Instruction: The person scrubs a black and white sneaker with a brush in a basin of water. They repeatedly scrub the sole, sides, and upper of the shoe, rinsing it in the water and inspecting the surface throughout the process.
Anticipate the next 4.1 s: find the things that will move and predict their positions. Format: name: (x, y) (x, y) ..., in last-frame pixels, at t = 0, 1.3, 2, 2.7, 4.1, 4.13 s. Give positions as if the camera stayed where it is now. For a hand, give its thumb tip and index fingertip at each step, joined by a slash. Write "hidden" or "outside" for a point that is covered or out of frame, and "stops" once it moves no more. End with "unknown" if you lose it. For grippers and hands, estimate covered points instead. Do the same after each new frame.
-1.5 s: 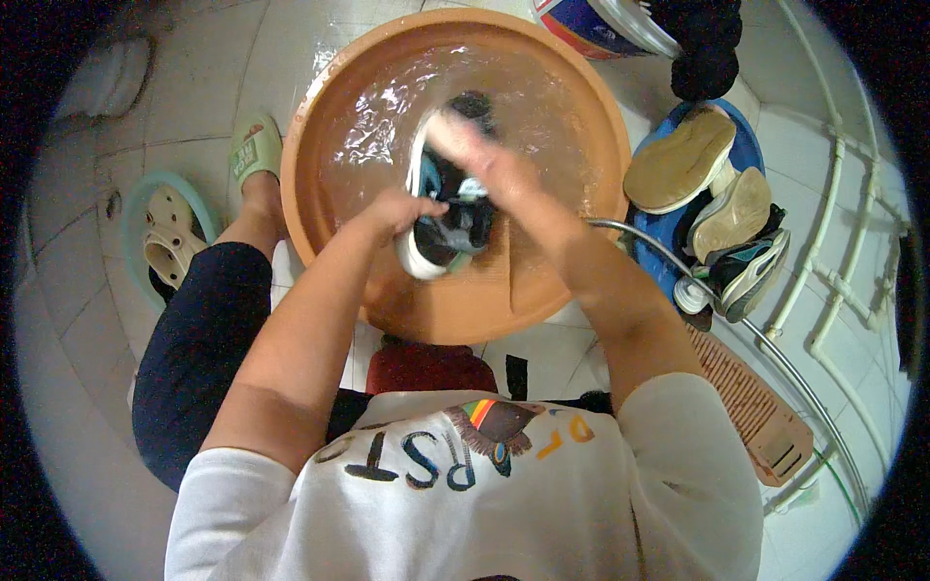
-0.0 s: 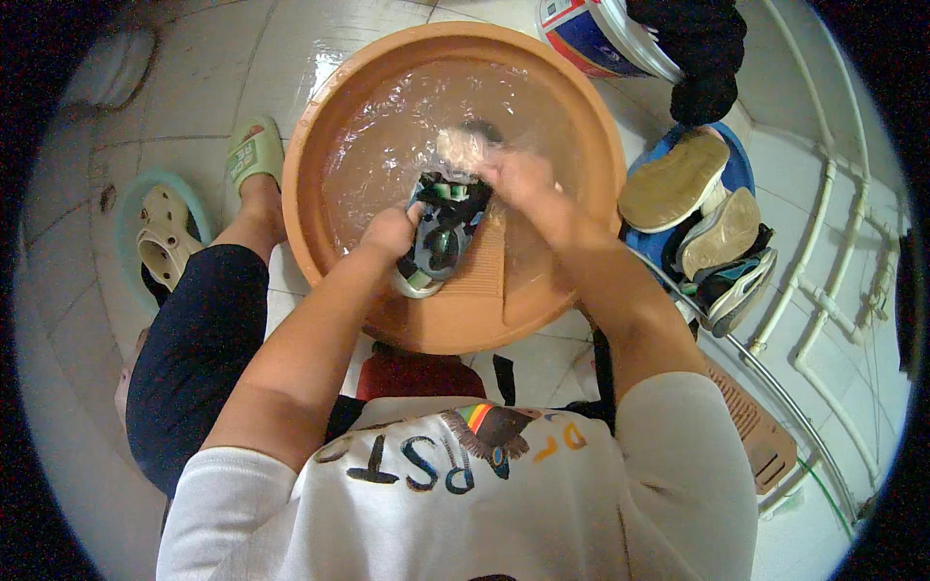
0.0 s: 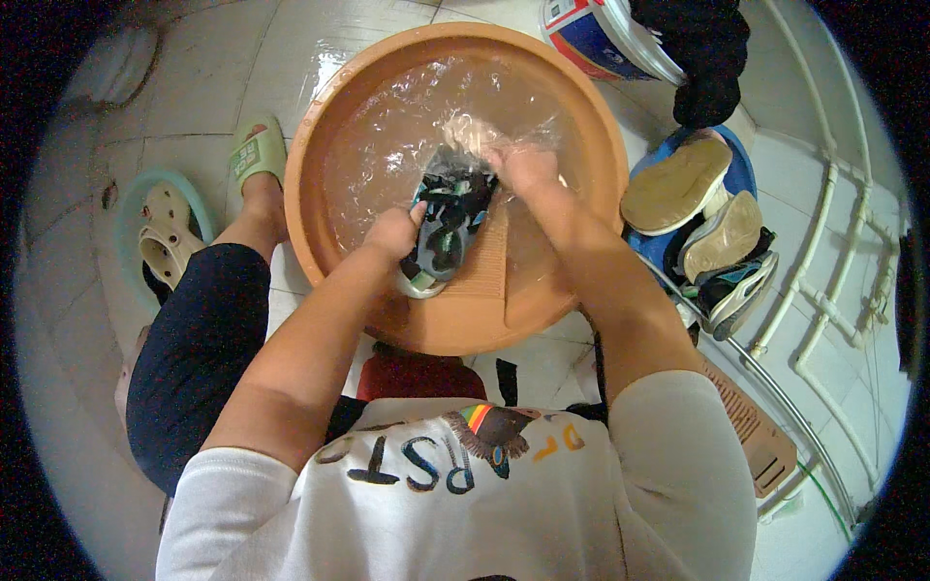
black and white sneaker: (448, 215) (449, 211) (454, 200) (462, 199) (478, 184) (479, 183)
pink scrub brush: (472, 139) (459, 179) (510, 139) (537, 194) (495, 131) (490, 135)
left hand: (423, 205)/(412, 216) (419, 204)/(408, 208) (431, 199)/(418, 194) (423, 202)/(430, 189) (412, 186)/(419, 195) (411, 187)/(418, 196)
right hand: (483, 158)/(490, 144) (468, 190)/(475, 178) (510, 153)/(525, 140) (528, 182)/(520, 190) (479, 181)/(525, 131) (475, 182)/(519, 130)

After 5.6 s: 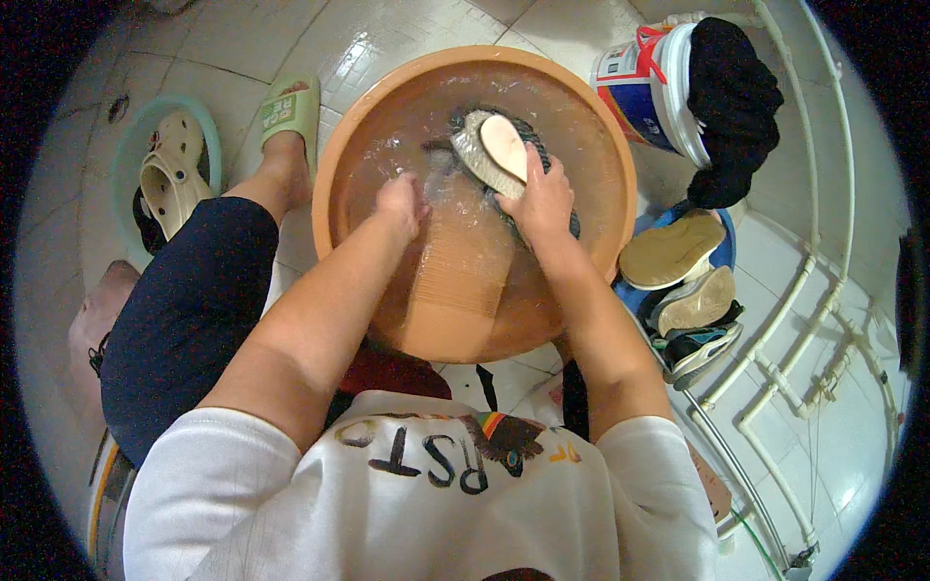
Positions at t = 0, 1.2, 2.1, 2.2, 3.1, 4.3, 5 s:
black and white sneaker: (494, 163) (464, 209) (495, 170) (495, 177) (671, 337) (647, 346) (663, 269)
pink scrub brush: (509, 151) (510, 184) (515, 134) (526, 146) hidden hidden hidden
left hand: (412, 171)/(419, 175) (459, 150)/(485, 154) (445, 157)/(435, 159) (459, 155)/(447, 155) (806, 371)/(800, 237) (744, 329)/(761, 311) (714, 206)/(715, 241)
right hand: (505, 198)/(527, 145) (471, 257)/(514, 190) (508, 193)/(533, 149) (504, 204)/(538, 159) (723, 327)/(672, 263) (763, 322)/(727, 276) (692, 296)/(660, 259)

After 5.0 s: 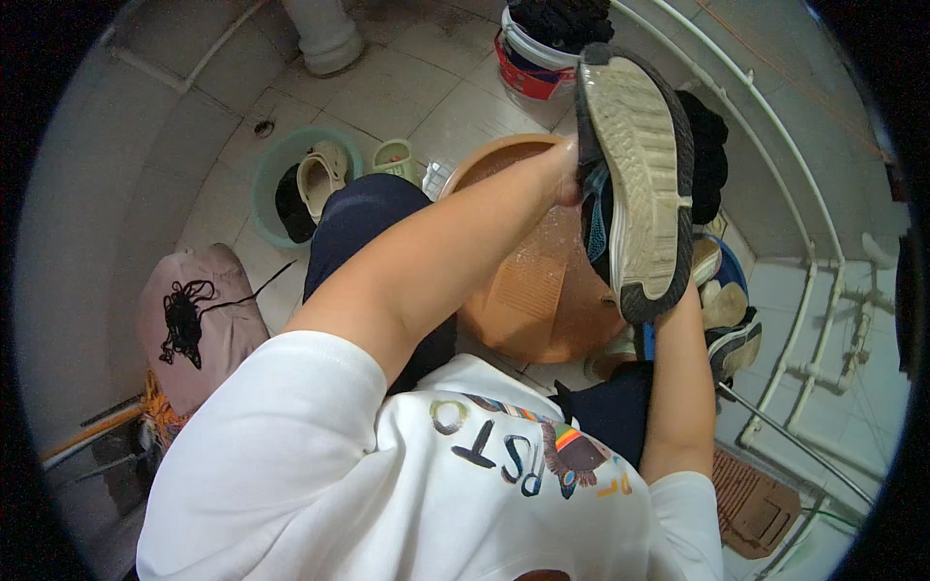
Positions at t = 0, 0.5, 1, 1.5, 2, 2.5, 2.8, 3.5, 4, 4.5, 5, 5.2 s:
black and white sneaker: (636, 182) (619, 181) (600, 190) (591, 190) (612, 176) (531, 67) (249, 101) (257, 189) (260, 213) (262, 198) (265, 202) (261, 195)
pink scrub brush: hidden hidden (656, 173) (651, 165) (686, 171) (667, 182) (658, 178) (637, 210) (653, 239) (670, 247) (754, 321) (750, 339)
left hand: (623, 119)/(648, 151) (594, 118)/(624, 128) (588, 121)/(618, 131) (584, 117)/(616, 126) (584, 99)/(623, 116) (540, 53)/(525, 58) (260, 84)/(241, 84) (280, 192)/(255, 202) (279, 231)/(260, 237) (275, 232)/(268, 237) (270, 219)/(268, 228) (256, 200)/(254, 210)
right hand: (667, 208)/(642, 194) (645, 194)/(623, 183) (630, 209)/(610, 202) (630, 201)/(611, 193) (660, 191)/(638, 177) (658, 176)/(631, 180) (650, 189)/(630, 195) (638, 228)/(624, 236) (650, 257)/(637, 262) (660, 266)/(652, 270) (736, 335)/(737, 340) (737, 347)/(747, 366)

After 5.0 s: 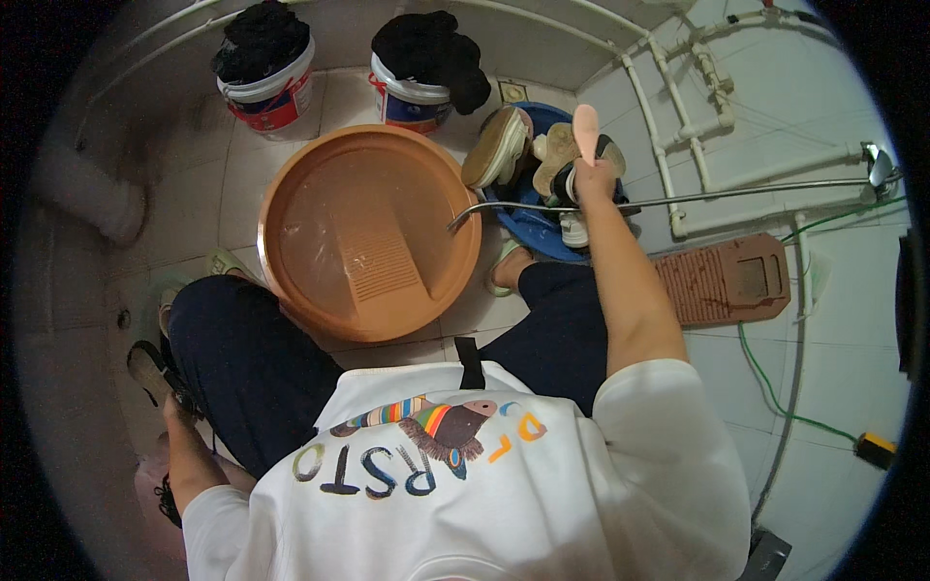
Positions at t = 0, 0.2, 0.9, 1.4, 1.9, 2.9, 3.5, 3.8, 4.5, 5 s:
black and white sneaker: (157, 378) (150, 376) (142, 365) stops
black and white sneaker: (578, 183) (578, 178) (563, 180) (442, 141) (382, 182) (368, 195) (365, 217) (362, 209) (365, 252) (351, 239)
pink scrub brush: (586, 137) (600, 153) (592, 144) (485, 143) (386, 226) (388, 199) (357, 202) (402, 176) (404, 228) (390, 224)
left hand: (172, 387)/(178, 396) (152, 382)/(158, 391) (270, 143)/(278, 134) (288, 149)/(293, 150) (289, 143)/(300, 146) (277, 140)/(285, 145) (272, 158)/(280, 162) (305, 193)/(284, 178) (319, 213)/(313, 221) (338, 208)/(337, 207)
right hand: (578, 160)/(586, 164) (593, 169)/(619, 176) (571, 156)/(592, 170) (474, 184)/(486, 139) (408, 242)/(404, 195) (400, 221)/(404, 183) (368, 220)/(379, 200) (398, 202)/(384, 215) (402, 250)/(383, 275) (388, 249)/(399, 257)

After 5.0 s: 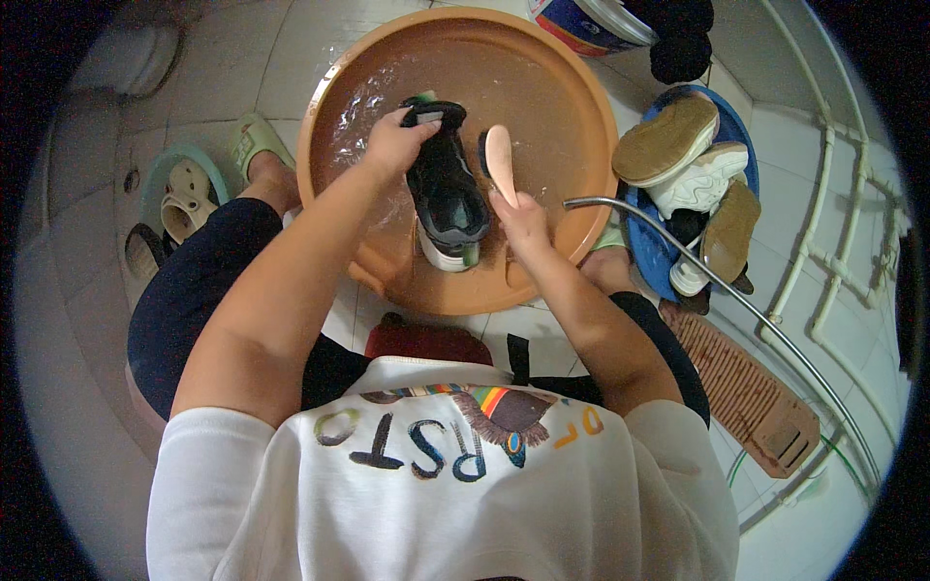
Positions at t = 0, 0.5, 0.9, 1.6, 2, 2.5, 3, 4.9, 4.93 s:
black and white sneaker: (443, 186) (446, 186) (441, 183) (445, 191) (456, 202) (456, 205) (455, 205) (460, 197) (456, 194)
pink scrub brush: (500, 164) (488, 131) (478, 126) (538, 160) (484, 163) (460, 138) (468, 125) (469, 137) (473, 169)
left hand: (439, 125)/(437, 118) (418, 173)/(431, 133) (426, 181)/(446, 135) (459, 207)/(451, 164) (459, 238)/(483, 193) (458, 240)/(478, 193) (457, 233)/(477, 184) (453, 216)/(445, 151) (453, 215)/(444, 151)
right hand: (485, 198)/(494, 207) (474, 169)/(483, 174) (476, 170)/(482, 169) (532, 173)/(543, 164) (498, 185)/(491, 159) (477, 163)/(471, 137) (482, 150)/(481, 128) (481, 170)/(483, 143) (487, 191)/(487, 162)

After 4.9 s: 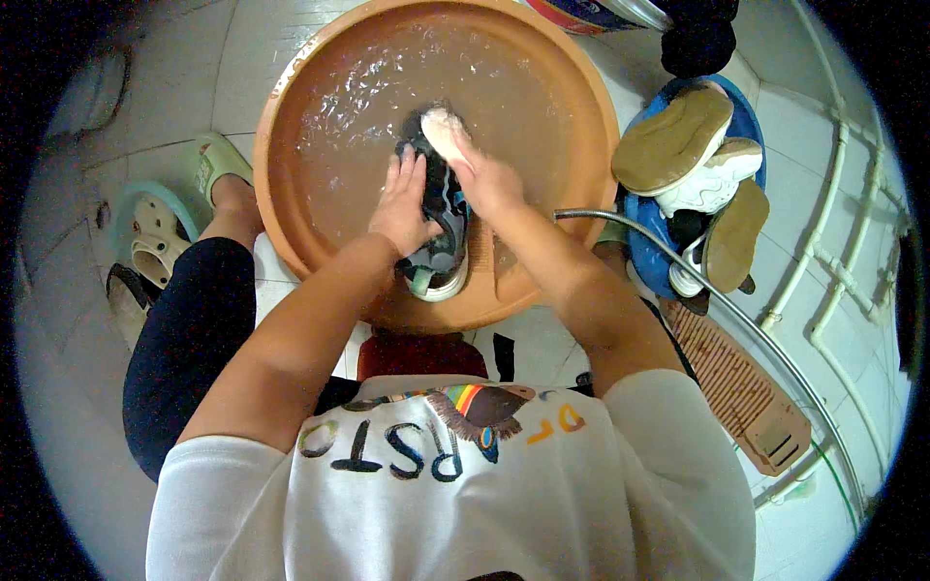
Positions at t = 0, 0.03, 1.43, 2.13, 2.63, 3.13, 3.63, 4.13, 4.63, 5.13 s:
black and white sneaker: (439, 206) (435, 204) (429, 191) (432, 130) (426, 128) (433, 155) (440, 156) (444, 160) (431, 173) (432, 178)
pink scrub brush: (445, 138) (451, 175) (518, 122) (545, 115) (429, 133) (492, 74) (486, 67) (446, 96) (421, 122) (422, 140)
left hand: (434, 227)/(419, 156) (433, 226)/(417, 157) (408, 215)/(396, 158) (416, 191)/(418, 180) (401, 172)/(369, 128) (410, 191)/(391, 157) (428, 191)/(395, 172) (436, 188)/(395, 177) (429, 197)/(393, 193) (428, 202)/(392, 215)
right hand: (461, 176)/(461, 144) (468, 199)/(466, 165) (510, 140)/(518, 133) (533, 132)/(544, 117) (448, 149)/(449, 116) (491, 106)/(500, 83) (484, 96)/(497, 74) (445, 125)/(458, 106) (433, 139)/(442, 126) (431, 151)/(436, 131)

